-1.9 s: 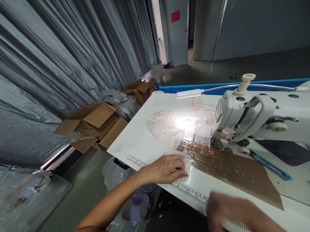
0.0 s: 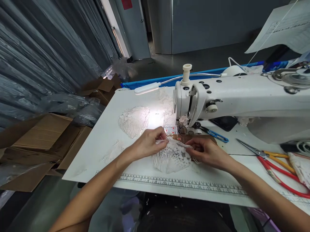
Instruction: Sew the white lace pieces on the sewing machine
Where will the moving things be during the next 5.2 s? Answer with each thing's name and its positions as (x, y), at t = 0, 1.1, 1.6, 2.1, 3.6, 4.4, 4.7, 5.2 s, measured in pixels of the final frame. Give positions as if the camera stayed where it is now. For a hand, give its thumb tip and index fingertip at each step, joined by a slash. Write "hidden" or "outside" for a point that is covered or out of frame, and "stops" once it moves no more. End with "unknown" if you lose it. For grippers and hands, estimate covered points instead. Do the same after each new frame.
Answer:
white lace piece: (171, 157) (157, 137) (164, 138) (167, 138) (166, 138) (166, 138) (165, 137) (165, 134)
left hand: (167, 141)/(164, 142) (178, 148)/(180, 143) (177, 147)/(177, 148) (176, 147)/(178, 147) (177, 146)/(178, 140) (174, 140)/(178, 135) stops
right hand: (186, 150)/(184, 148) (182, 147)/(180, 148) (188, 142)/(181, 136) (186, 143)/(177, 137) (187, 151)/(177, 147) (185, 147)/(176, 143) stops

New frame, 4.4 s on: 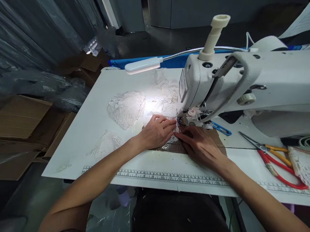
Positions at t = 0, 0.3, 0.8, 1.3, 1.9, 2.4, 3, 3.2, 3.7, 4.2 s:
white lace piece: (164, 131) (164, 129) (164, 126) (164, 123) (166, 122) (167, 120) (168, 121) (168, 117) (166, 117) (162, 113)
blue thread snips: (219, 128) (219, 128) (219, 128) (219, 128) (219, 128) (219, 128) (219, 128) (219, 128) (215, 124) (199, 142)
left hand: (174, 133)/(178, 128) (176, 134)/(178, 127) (175, 134)/(179, 127) (176, 133)/(179, 127) (176, 134)/(179, 128) (176, 131)/(178, 124) (172, 123)/(172, 117) (173, 126)/(173, 127) (169, 132)/(173, 138) (179, 128)/(177, 123)
right hand: (185, 141)/(175, 136) (186, 140)/(176, 135) (185, 139)/(175, 134) (186, 140)/(176, 134) (186, 139)/(176, 133) (186, 137)/(176, 130) (198, 129)/(196, 129) (197, 130)/(197, 135) (217, 129)/(212, 124) (196, 143)/(194, 138)

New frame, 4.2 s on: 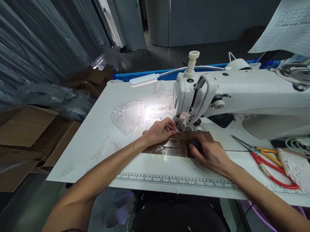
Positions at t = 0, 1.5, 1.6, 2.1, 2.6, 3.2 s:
blue thread snips: (195, 145) (208, 141) stops
left hand: (176, 132)/(174, 128) (175, 134)/(175, 134) (175, 134)/(175, 134) (174, 137)/(175, 137) (172, 137)/(174, 138) (173, 139)/(173, 139)
right hand: (192, 145)/(191, 141) (183, 138)/(175, 132) (183, 138)/(175, 132) (185, 138)/(176, 131) (188, 136)/(179, 128) (184, 140)/(176, 132)

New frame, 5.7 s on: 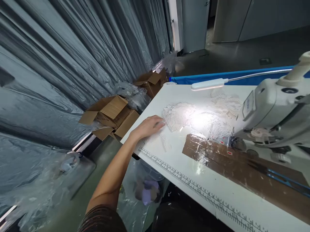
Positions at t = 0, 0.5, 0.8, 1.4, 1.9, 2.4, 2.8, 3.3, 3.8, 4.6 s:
white lace piece: (157, 137) (159, 137) (188, 159) (207, 163) (206, 154) (207, 157) (208, 160) (202, 149) (209, 143) (210, 147)
left hand: (166, 126)/(166, 123) (160, 127)/(160, 128) (199, 159)/(201, 163) (207, 146)/(204, 146) (218, 151)/(222, 152) (223, 153)/(219, 153) (218, 151)/(214, 153) unknown

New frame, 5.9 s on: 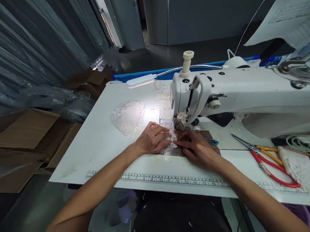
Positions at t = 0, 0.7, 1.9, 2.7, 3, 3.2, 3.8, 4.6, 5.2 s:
white lace piece: (164, 137) (163, 138) (165, 139) (164, 135) (163, 134) (164, 134) (164, 133) (164, 131) (164, 128)
left hand: (171, 142)/(170, 137) (171, 145)/(170, 138) (172, 143)/(172, 135) (171, 137)/(173, 131) (170, 137)/(174, 131) (171, 137)/(174, 131) (172, 137)/(173, 136) (174, 133)/(173, 129) (171, 138)/(171, 138)
right hand: (184, 149)/(173, 143) (184, 148)/(174, 144) (183, 148)/(174, 144) (183, 146)/(173, 139) (183, 146)/(173, 139) (183, 146)/(173, 140) (183, 146)/(174, 139) (182, 139)/(175, 131) (196, 134)/(190, 130)

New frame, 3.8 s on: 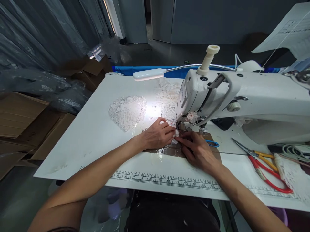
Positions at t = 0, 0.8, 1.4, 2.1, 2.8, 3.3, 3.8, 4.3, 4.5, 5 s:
white lace piece: (166, 132) (165, 130) (167, 127) (165, 122) (166, 123) (166, 124) (165, 122) (162, 117) stops
blue thread snips: (210, 142) (210, 142) (210, 142) (210, 142) (210, 142) (205, 140) (201, 138) (183, 127) (179, 127) (176, 126)
left hand: (174, 137)/(174, 136) (176, 133)/(175, 128) (173, 138)/(173, 137) (174, 130)/(175, 131) (175, 136)/(175, 137) (175, 138)/(176, 139) (174, 134)/(178, 136) (176, 130)/(175, 123) (174, 129)/(174, 121) (173, 128)/(174, 120)
right hand: (184, 147)/(175, 140) (185, 140)/(177, 132) (198, 136)/(192, 131) (182, 144)/(175, 135) (182, 146)/(175, 138) (207, 137)/(198, 132) (205, 143)/(202, 145) (186, 132)/(187, 136) (180, 131)/(183, 131) (178, 129)/(180, 132)

